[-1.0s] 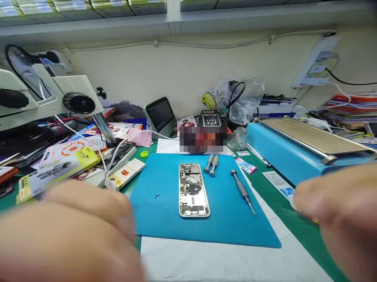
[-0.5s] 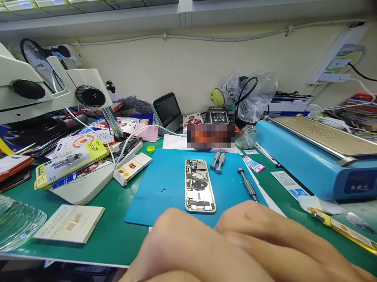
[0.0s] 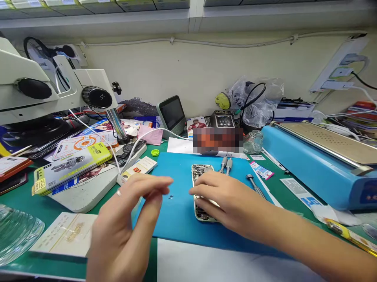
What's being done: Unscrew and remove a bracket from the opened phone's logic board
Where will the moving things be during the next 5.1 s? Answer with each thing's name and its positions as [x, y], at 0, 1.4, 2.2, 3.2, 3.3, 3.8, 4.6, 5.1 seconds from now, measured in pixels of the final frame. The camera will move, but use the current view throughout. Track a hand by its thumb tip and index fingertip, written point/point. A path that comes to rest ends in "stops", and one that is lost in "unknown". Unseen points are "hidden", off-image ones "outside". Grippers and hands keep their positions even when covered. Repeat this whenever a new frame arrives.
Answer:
small metal bracket: [171, 197] hidden hidden [202, 191] [205, 198] [209, 201] [205, 201] hidden
left hand: [155, 184]/[166, 182] [164, 192]/[169, 200] [163, 193]/[167, 204] [188, 200]/[193, 207] [193, 203]/[198, 209] [198, 204]/[200, 214] [192, 204]/[191, 217] [188, 206]/[189, 216]
right hand: [196, 199]/[189, 200] [174, 195]/[177, 200] [173, 192]/[176, 200] [204, 186]/[205, 195] [208, 190]/[209, 199] [209, 193]/[211, 203] [209, 198]/[209, 205] [206, 216]/[205, 223]

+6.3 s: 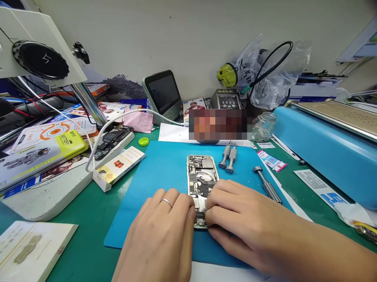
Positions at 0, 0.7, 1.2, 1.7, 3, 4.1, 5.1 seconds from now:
left hand: [184, 209]/[186, 226] [183, 208]/[187, 224] [182, 210]/[188, 223] [187, 211]/[192, 223] [193, 217]/[199, 227] [191, 211]/[197, 226] [193, 212]/[196, 228]
right hand: [207, 222]/[212, 234] [210, 224]/[206, 233] [208, 221]/[210, 235] [211, 209]/[209, 220] [208, 221]/[204, 224] [208, 219]/[200, 216] [210, 214]/[204, 219]

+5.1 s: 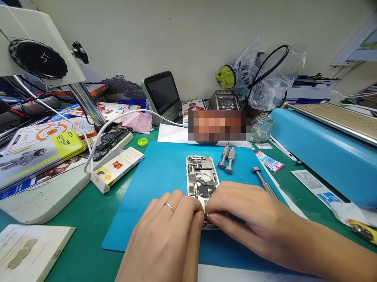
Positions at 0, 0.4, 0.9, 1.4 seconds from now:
left hand: [193, 212]/[196, 229] [190, 210]/[194, 226] [192, 213]/[197, 220] [191, 211]/[193, 226]
right hand: [210, 215]/[204, 220] [210, 206]/[208, 216] stops

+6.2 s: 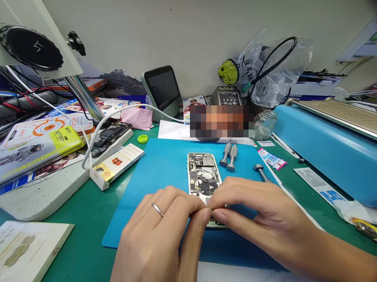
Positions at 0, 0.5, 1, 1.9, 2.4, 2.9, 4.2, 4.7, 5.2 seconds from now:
right hand: [212, 208]/[208, 216] [211, 205]/[208, 214] [202, 201]/[200, 209] [199, 202]/[196, 209] [199, 202]/[197, 209] [200, 201]/[198, 208] [241, 147]/[233, 152] [236, 152]/[229, 158] [235, 158]/[226, 160]

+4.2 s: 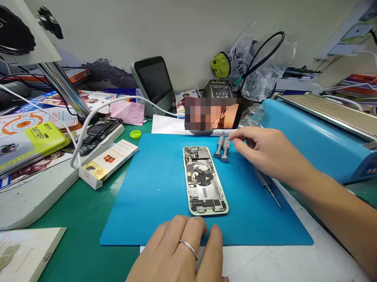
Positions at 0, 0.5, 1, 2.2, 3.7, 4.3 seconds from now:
gray precision screwdriver: [226, 148] [228, 151] [228, 152] [240, 134] [244, 126] [168, 166]
right hand: [235, 139]/[227, 144] [230, 144]/[223, 150] [229, 149]/[220, 152] [233, 136]/[225, 131] [230, 134]/[243, 100] [168, 175]/[161, 155]

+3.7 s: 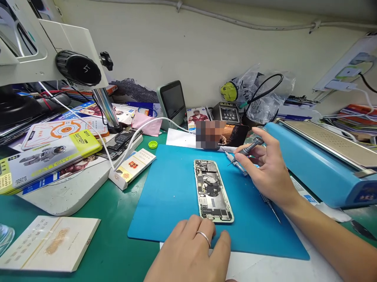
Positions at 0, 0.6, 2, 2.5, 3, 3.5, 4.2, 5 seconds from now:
gray precision screwdriver: [247, 150] [189, 178] [274, 186] [273, 195] [272, 194] [271, 193] [269, 193] [266, 193]
right hand: [236, 154]/[247, 128] [185, 184]/[183, 169] [253, 191]/[290, 161] [256, 201]/[287, 167] [254, 201]/[285, 166] [244, 195]/[282, 168] [242, 198]/[279, 169] [241, 200]/[279, 167]

